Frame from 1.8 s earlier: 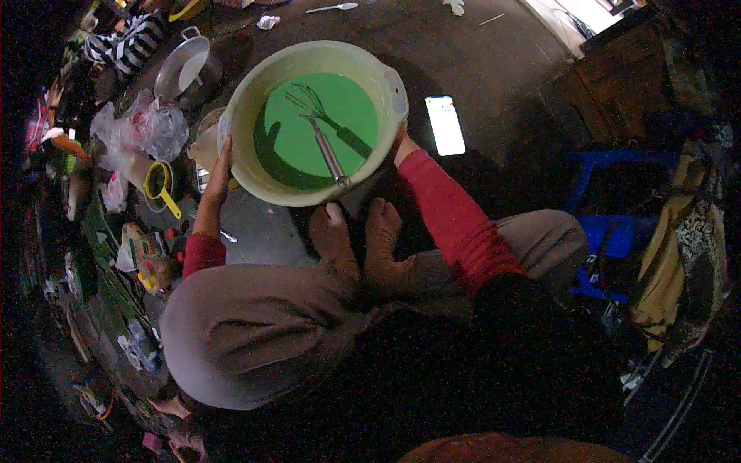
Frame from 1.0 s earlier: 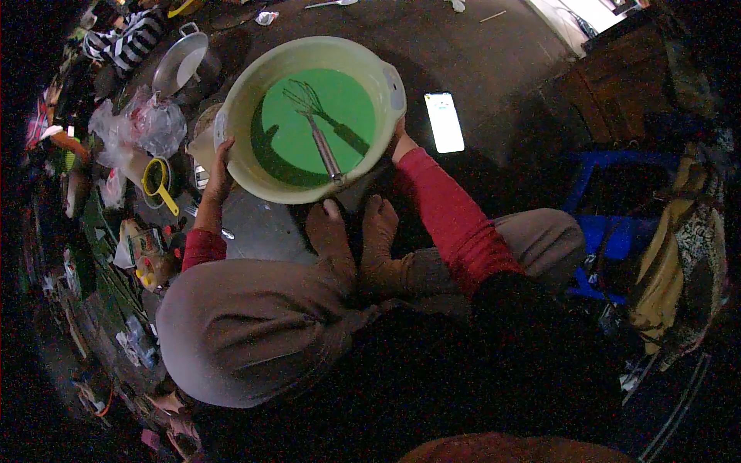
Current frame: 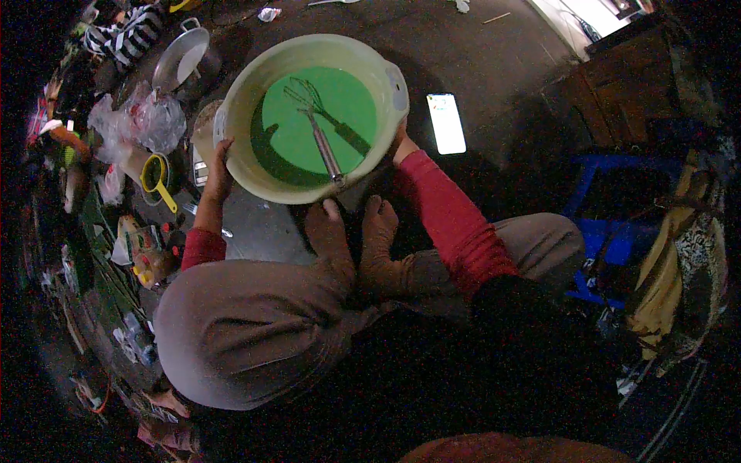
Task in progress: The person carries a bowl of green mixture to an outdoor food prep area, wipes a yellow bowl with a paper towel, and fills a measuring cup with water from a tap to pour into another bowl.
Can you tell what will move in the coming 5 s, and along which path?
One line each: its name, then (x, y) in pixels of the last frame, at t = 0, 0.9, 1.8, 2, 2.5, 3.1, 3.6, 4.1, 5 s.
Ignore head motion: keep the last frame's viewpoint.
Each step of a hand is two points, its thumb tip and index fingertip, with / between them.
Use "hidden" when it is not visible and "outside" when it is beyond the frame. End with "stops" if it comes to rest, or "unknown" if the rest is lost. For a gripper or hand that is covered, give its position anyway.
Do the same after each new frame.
large pale plastic bowl of green mixture with whisk: (311, 118) (310, 112) (330, 87) stops
translucent plastic measuring cup: (205, 135) (201, 147) (222, 136) (229, 134) (214, 127) stops
left hand: (226, 138)/(239, 136) (230, 140)/(243, 134) (249, 120)/(261, 112) (251, 124)/(263, 114) (239, 118)/(250, 116) (232, 123)/(241, 116) (233, 121)/(246, 118) (232, 121)/(242, 120) (230, 120)/(240, 117)
right hand: (391, 99)/(376, 93) (397, 99)/(384, 96) (407, 80)/(402, 80) (420, 77)/(416, 77) (472, 121)/(469, 111) (443, 121)/(442, 106) (449, 118)/(449, 102) stops

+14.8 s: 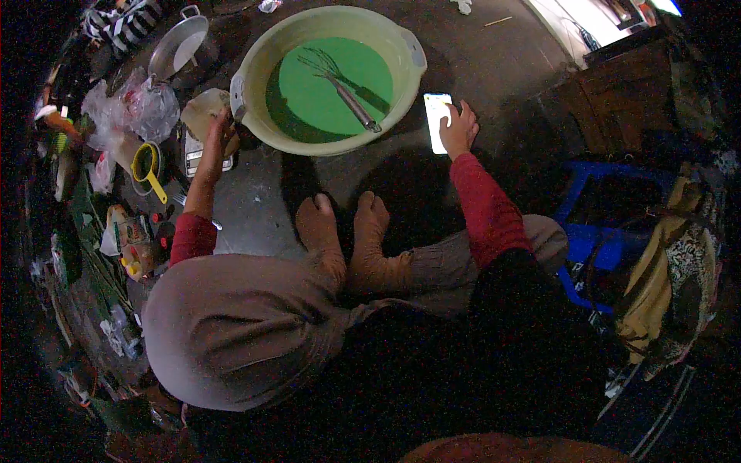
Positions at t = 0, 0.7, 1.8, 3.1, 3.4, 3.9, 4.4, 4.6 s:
translucent plastic measuring cup: (203, 112) (203, 113) (204, 116) (204, 115) (204, 116) (165, 96) (195, 71) (225, 79)
left hand: (217, 114)/(228, 110) (219, 113)/(228, 108) (220, 116)/(229, 111) (219, 115)/(231, 114) (219, 112)/(229, 110) (193, 98)/(193, 90) (225, 105)/(220, 83) (261, 124)/(255, 91)

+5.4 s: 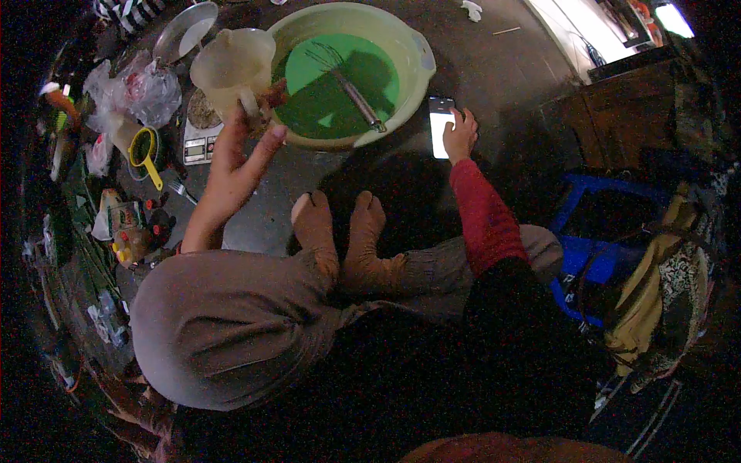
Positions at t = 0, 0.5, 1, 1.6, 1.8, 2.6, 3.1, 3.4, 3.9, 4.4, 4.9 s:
translucent plastic measuring cup: (233, 71) (200, 76) (204, 75) (157, 115) (161, 117) stops
left hand: (276, 130)/(269, 91) (252, 123)/(243, 87) (256, 123)/(246, 84) (197, 124)/(189, 106) (198, 128)/(192, 112) stops

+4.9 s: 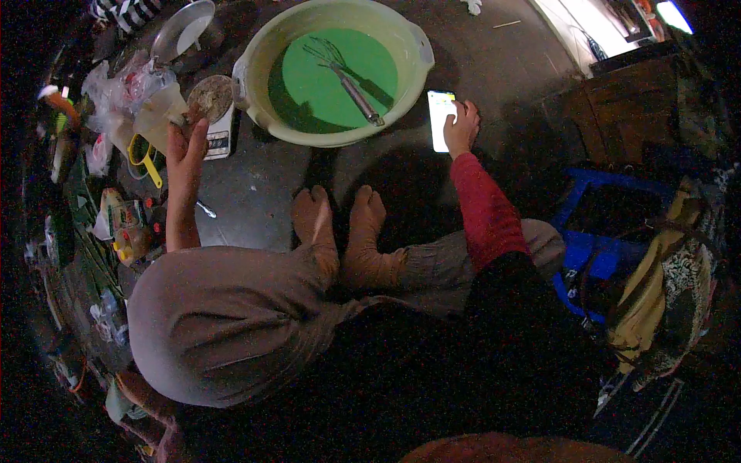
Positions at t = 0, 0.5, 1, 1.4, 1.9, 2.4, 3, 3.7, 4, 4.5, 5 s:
large pale plastic bowl of green mixture with whisk: (333, 72) (333, 72) (333, 72) (333, 72) (323, 73) (307, 73) (314, 52) (325, 59) (313, 35) hidden hidden
translucent plastic measuring cup: (161, 113) (161, 113) (161, 114) (168, 119) (217, 120) (199, 118) (223, 90) (228, 93) (205, 81) hidden hidden
left hand: (200, 122)/(191, 108) (200, 122)/(190, 105) (200, 123)/(191, 107) (207, 124)/(202, 117) (232, 87)/(251, 89) (210, 100)/(227, 100) (248, 69)/(267, 81) (264, 81)/(259, 77) (244, 61)/(242, 61) unknown
right hand: (451, 116)/(455, 102) (452, 116)/(454, 103) (452, 115)/(455, 102) (451, 101)/(457, 91) (427, 45)/(409, 46) (423, 10)/(398, 37) (410, 15)/(385, 31) (413, 43)/(405, 53) (417, 16)/(408, 25) unknown

